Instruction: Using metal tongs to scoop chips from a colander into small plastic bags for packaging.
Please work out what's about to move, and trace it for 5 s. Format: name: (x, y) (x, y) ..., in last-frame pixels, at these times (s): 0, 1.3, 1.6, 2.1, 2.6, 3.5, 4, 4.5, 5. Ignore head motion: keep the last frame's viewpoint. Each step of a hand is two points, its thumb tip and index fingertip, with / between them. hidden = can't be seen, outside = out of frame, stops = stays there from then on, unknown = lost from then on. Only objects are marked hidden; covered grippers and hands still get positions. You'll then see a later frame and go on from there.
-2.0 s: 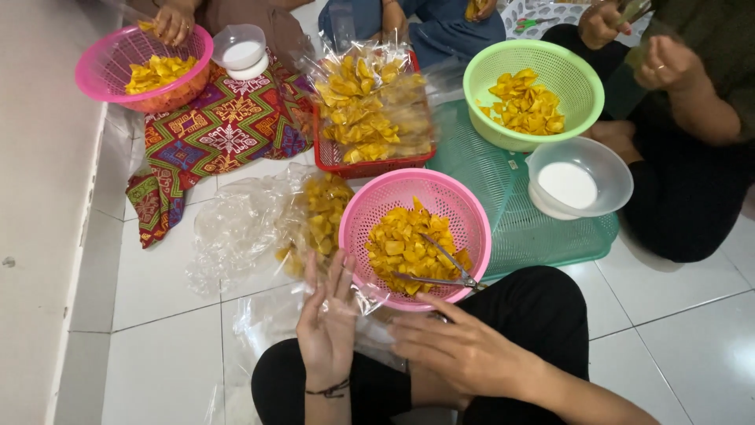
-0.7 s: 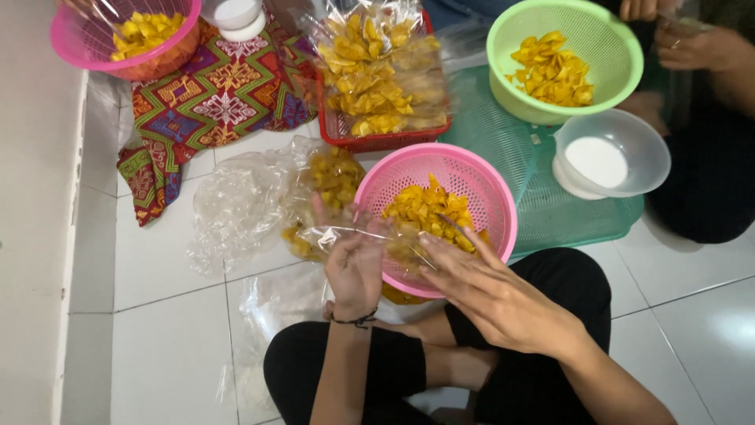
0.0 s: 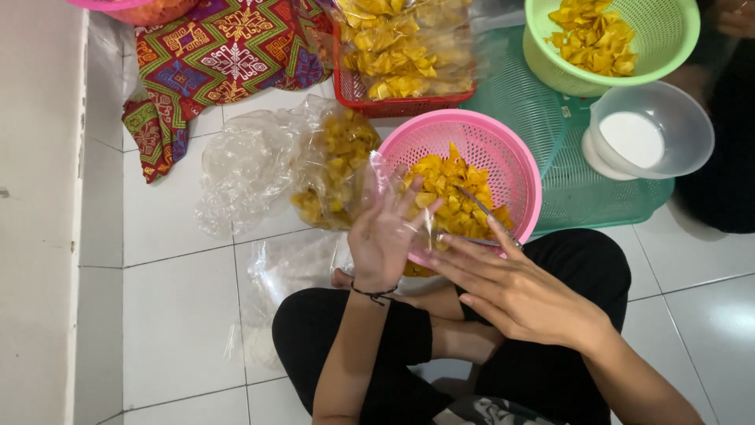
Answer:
metal tongs: (481, 208) (481, 208) (481, 208) (481, 208) (481, 208) (459, 205) (469, 202) (453, 199) (479, 204)
small clear plastic bag: (401, 210) (387, 236) (398, 234) (408, 239) (403, 229) (352, 223) (349, 229) (349, 227) (354, 226)
left hand: (381, 205)/(378, 163) (367, 231)/(360, 183) (377, 214)/(378, 187) (387, 209)/(389, 193) (378, 211)/(377, 194) (316, 218)/(313, 205) (317, 220)/(314, 207) (315, 220)/(311, 208) (321, 219)/(317, 207)
right hand: (470, 302)/(434, 261) (437, 287)/(418, 260) (436, 288)/(420, 263) (440, 286)/(423, 258) (444, 287)/(438, 253) (470, 215)/(465, 198) (477, 211)/(476, 201) (460, 206)/(458, 200) (499, 221)/(497, 204)

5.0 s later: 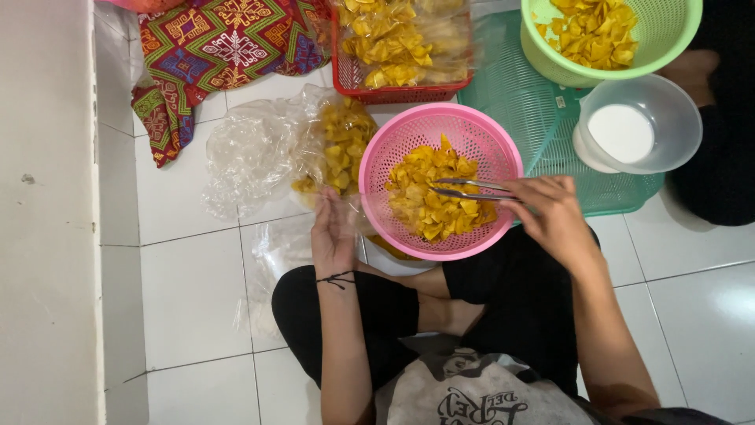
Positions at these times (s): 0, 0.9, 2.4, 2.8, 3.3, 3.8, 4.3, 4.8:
metal tongs: (481, 189) (473, 212) (532, 185) (517, 216) (471, 213) (497, 215) (471, 214) (489, 207)
small clear plastic bag: (359, 210) (400, 207) (378, 206) (385, 204) (399, 202) (401, 204) (407, 193) (402, 201)
yellow chip: hidden hidden (465, 163) (441, 202) (414, 206) (396, 202) (404, 196) (403, 204)
left hand: (325, 203)/(322, 192) (370, 194)/(370, 182) (340, 198)/(340, 189) (346, 195)/(338, 181) (373, 191)/(366, 176) (380, 203)/(372, 167) (408, 201)/(403, 163) (371, 187)/(376, 168)
right hand: (503, 206)/(501, 189) (512, 228)/(503, 192) (555, 212)/(557, 184) (549, 234)/(541, 209) (496, 233)/(493, 205) (535, 227)/(522, 202) (499, 225)/(484, 204) (525, 233)/(521, 197)

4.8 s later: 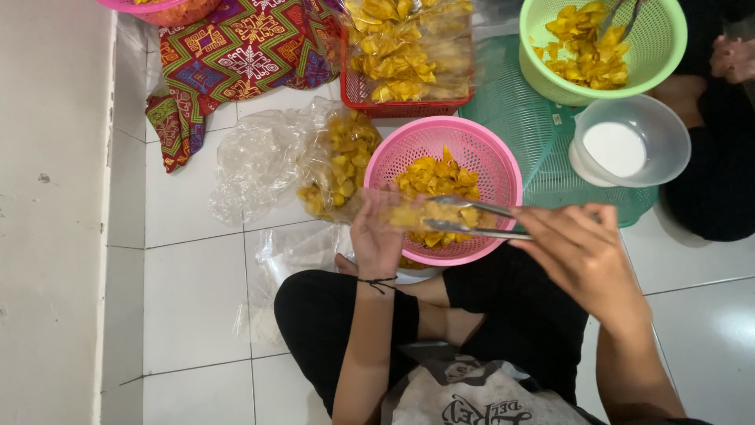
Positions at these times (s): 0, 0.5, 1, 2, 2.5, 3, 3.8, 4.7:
metal tongs: (486, 220) (511, 203) (500, 219) (498, 231) (479, 231) (476, 213) (457, 208) (461, 197)
small clear plastic bag: (401, 214) (401, 218) (402, 224) (402, 222) (396, 219) (394, 214) (377, 213) (376, 213)
yellow chip: (402, 216) (381, 219) (380, 225) (392, 223) (398, 222) (386, 215) (351, 221) (350, 220)
left hand: (372, 199)/(377, 181) (342, 205)/(351, 197) (350, 211)/(346, 199) (369, 206)/(365, 208) (374, 205)/(372, 194) (374, 199)/(369, 185) (338, 206)/(334, 197) (337, 205)/(333, 198)
right hand: (520, 246)/(516, 211) (534, 219)/(531, 196) (513, 228)/(513, 223) (536, 247)/(531, 226) (511, 243)/(502, 221) (510, 228)/(500, 212) (470, 220)/(470, 211) (469, 211)/(468, 204)

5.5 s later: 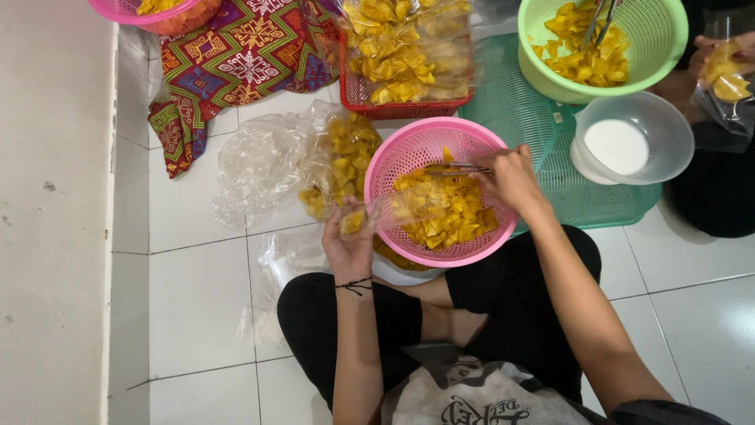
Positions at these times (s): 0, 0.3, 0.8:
metal tongs: (465, 169) (481, 193) (484, 193)
right hand: (476, 178)/(475, 168) (496, 199)/(495, 188) (505, 209)/(498, 188)

